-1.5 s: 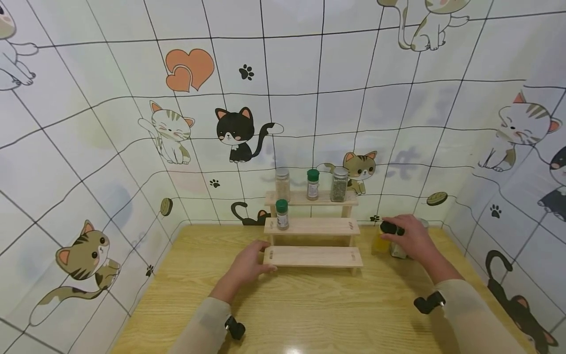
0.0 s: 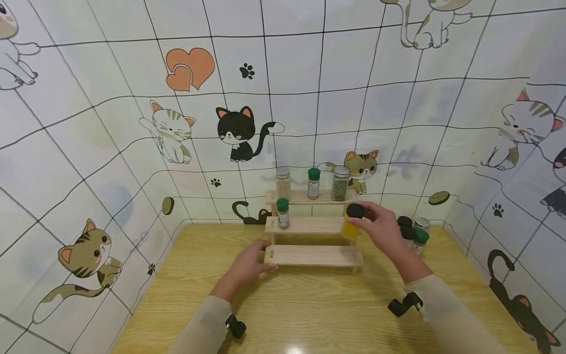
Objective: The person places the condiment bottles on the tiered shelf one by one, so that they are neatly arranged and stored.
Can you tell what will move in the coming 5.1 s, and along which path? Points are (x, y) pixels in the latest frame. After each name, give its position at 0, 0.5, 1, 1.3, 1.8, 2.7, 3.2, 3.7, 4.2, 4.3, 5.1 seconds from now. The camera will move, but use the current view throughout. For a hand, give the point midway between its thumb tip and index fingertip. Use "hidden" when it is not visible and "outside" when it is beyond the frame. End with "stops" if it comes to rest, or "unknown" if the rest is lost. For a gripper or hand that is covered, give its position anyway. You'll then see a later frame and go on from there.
black-lidded jar of yellow spice: (352, 221) (333, 215) (318, 213) stops
right hand: (353, 212) (333, 204) (319, 201) (313, 202) (314, 203) (324, 205) (356, 214) (381, 221) (404, 229) (406, 230) (406, 233)

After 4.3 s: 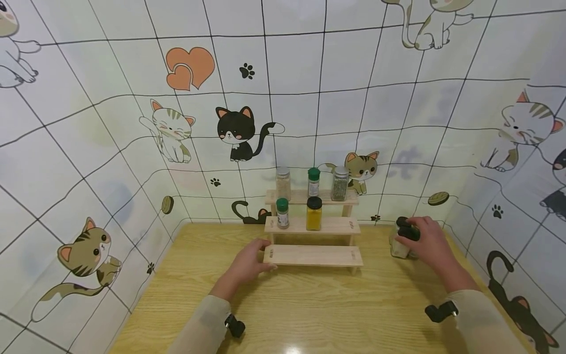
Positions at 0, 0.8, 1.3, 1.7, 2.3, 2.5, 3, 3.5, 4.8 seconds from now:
black-lidded jar of white seasoning: (402, 243) (401, 242) (400, 239) (397, 228) (375, 215) (365, 214) (350, 213) (343, 214) (343, 214)
right hand: (405, 231) (406, 234) (404, 230) (399, 217) (377, 204) (368, 203) (353, 202) (344, 203) (404, 217)

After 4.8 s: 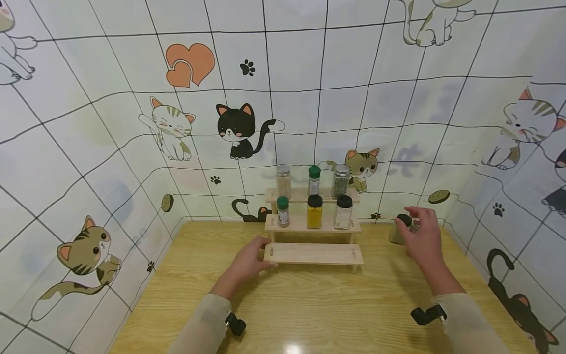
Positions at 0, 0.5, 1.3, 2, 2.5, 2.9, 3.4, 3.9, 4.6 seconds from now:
small green-capped spice bottle: (420, 243) (420, 243) (418, 243) (413, 243) (394, 241) (370, 242) (342, 242) (314, 242) (288, 242)
right hand: (405, 215) (425, 228) (425, 236) (417, 236) (396, 236) (371, 238) (342, 237) (315, 237) (288, 237)

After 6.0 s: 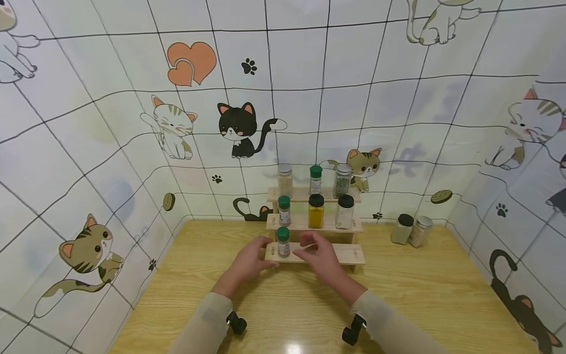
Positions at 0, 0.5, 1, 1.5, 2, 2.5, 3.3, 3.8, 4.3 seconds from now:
black-lidded jar of greenish-beige powder: (402, 229) (402, 229) (402, 229) (402, 229) (402, 229) (402, 229) (399, 228) (393, 237) (371, 245)
right hand: (300, 244) (329, 246) (375, 233) (409, 218) (408, 217) (406, 221) (401, 220) (395, 228) (371, 236)

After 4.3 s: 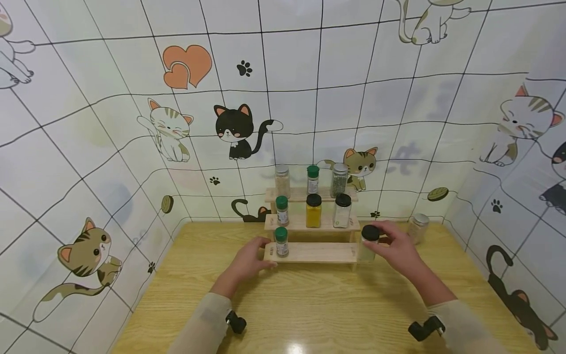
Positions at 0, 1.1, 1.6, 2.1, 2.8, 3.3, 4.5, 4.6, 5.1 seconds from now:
black-lidded jar of greenish-beige powder: (368, 243) (321, 242) (315, 243) stops
right hand: (368, 235) (321, 235) (314, 236) (314, 236) (335, 237) (370, 232) (425, 219) (425, 220) (418, 222)

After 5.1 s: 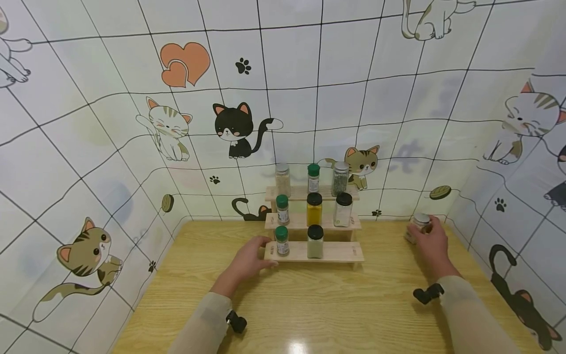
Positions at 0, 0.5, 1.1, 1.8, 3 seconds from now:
silver-lidded glass spice jar: (418, 227) (400, 236) (380, 234) (359, 239) (345, 242)
right hand: (420, 221) (400, 228) (380, 228) (359, 234) (345, 236)

